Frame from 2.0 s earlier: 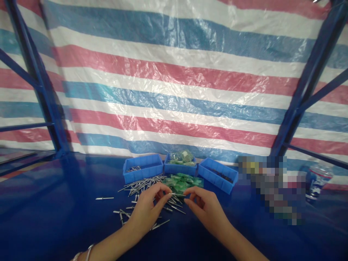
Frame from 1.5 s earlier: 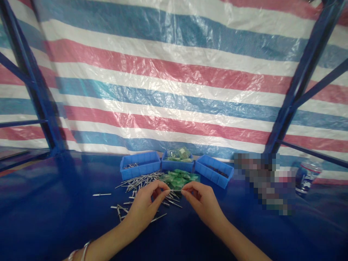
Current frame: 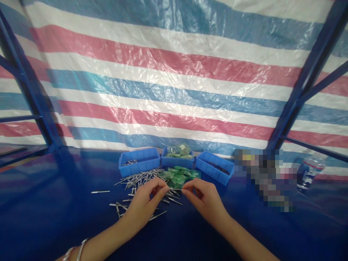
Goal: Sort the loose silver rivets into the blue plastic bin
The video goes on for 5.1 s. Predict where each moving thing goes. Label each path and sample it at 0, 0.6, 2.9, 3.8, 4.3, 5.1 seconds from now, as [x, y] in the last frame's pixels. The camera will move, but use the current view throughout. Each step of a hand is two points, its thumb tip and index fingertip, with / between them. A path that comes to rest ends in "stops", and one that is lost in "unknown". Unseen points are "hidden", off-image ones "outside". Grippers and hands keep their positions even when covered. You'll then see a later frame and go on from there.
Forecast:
left hand: [168, 187]/[167, 194] [168, 188]/[169, 192] [139, 154]/[134, 160] [156, 196]/[159, 200] [156, 188]/[159, 191] [167, 190]/[171, 183]
right hand: [182, 189]/[181, 192] [182, 190]/[181, 193] [176, 196]/[177, 190] [181, 202]/[179, 196] [182, 198]/[179, 190] [186, 183]/[183, 186]

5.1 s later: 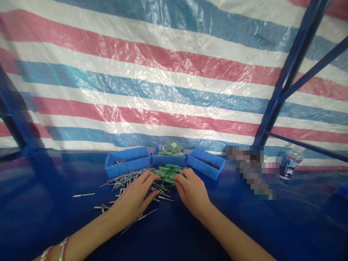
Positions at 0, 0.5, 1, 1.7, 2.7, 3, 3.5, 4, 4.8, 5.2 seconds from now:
small green plastic bag of parts: [168, 178] [165, 182] [165, 187] [165, 193] stops
left hand: [157, 189]/[161, 181] [159, 188]/[160, 177] [167, 186]/[164, 193] [170, 196]/[165, 206] [166, 188]/[164, 207] [165, 187]/[162, 205] [167, 190]/[164, 206] [167, 192]/[164, 208] [166, 192]/[158, 210] [166, 190]/[162, 206]
right hand: [176, 180]/[173, 184] [176, 179]/[175, 184] [166, 186]/[169, 188] [163, 195]/[167, 198] [164, 190]/[169, 196] [164, 188]/[170, 196] [165, 190]/[168, 198] [164, 191]/[170, 196] [164, 189]/[169, 197] [166, 191]/[172, 197]

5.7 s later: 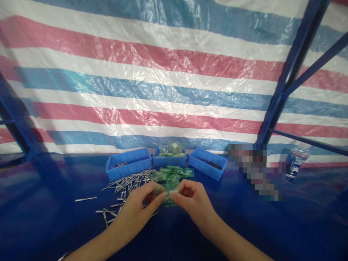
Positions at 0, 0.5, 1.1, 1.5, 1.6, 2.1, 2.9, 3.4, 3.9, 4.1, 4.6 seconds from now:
small green plastic bag of parts: [167, 194] [166, 196] [164, 197] [163, 198] [163, 197] [162, 197] [162, 195] [158, 189] [165, 199] [166, 204] [166, 199]
left hand: [165, 193]/[165, 198] [166, 194]/[164, 202] [166, 195]/[159, 207] [164, 194]/[160, 205] [164, 195]/[161, 204] [165, 195]/[161, 204] [165, 192]/[163, 200] [164, 187]/[159, 197] [159, 198]/[165, 197] [157, 198]/[166, 197] [158, 182]/[159, 197]
right hand: [169, 194]/[177, 197] [169, 195]/[172, 200] [167, 196]/[174, 205] [166, 197]/[172, 206] [166, 197]/[172, 205] [164, 198]/[168, 203] [163, 193]/[172, 204] [172, 178]/[171, 194] [174, 174]/[171, 205] [169, 183]/[171, 204] [171, 189]/[178, 199]

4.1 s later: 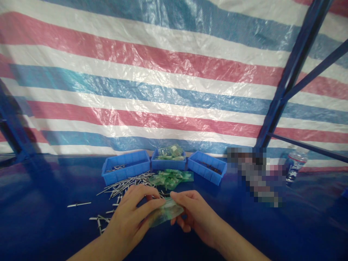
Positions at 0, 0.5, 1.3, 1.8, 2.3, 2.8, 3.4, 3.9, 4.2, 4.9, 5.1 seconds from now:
small green plastic bag of parts: [165, 211] [165, 206] [164, 209] [160, 206] [162, 175] [163, 156] stops
silver rivet: hidden hidden hidden hidden hidden hidden [163, 207] [163, 207] [163, 208] [162, 222] [164, 225]
left hand: [155, 205]/[165, 204] [157, 188]/[158, 203] [165, 203]/[159, 216] [163, 201]/[156, 212] unknown
right hand: [169, 189]/[170, 212] [171, 196]/[177, 205] [165, 199]/[171, 209] [165, 197]/[169, 208] [163, 204]/[164, 211] [163, 209]/[161, 213] [172, 215]/[167, 209] [172, 209]/[168, 209] [173, 209]/[169, 209] [165, 221]/[166, 212] [164, 226]/[162, 218]

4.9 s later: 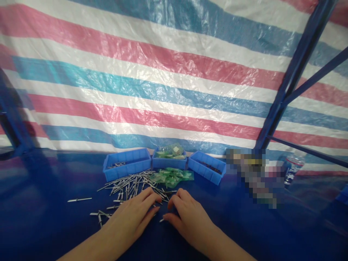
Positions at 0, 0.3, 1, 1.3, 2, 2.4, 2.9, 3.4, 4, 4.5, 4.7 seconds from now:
silver rivet: [163, 220] [164, 222] [164, 212] [164, 211] [164, 195] [165, 192] [164, 193] [164, 194] [163, 194] stops
left hand: [154, 205]/[162, 206] [160, 221]/[164, 219] [157, 209]/[160, 219] [160, 210]/[164, 218] [157, 193]/[155, 204] [156, 192]/[154, 202] [156, 192]/[155, 201] [155, 192]/[155, 200] [155, 191]/[153, 200] [156, 189]/[149, 203] [157, 187]/[148, 203]
right hand: [165, 218]/[167, 210] [164, 223]/[162, 216] [163, 217]/[166, 213] [160, 218]/[166, 215] [173, 198]/[168, 198] [175, 195]/[170, 194] [174, 194]/[172, 197] [173, 195]/[171, 199] [172, 196]/[171, 200] [170, 197]/[169, 201] [169, 198]/[168, 203]

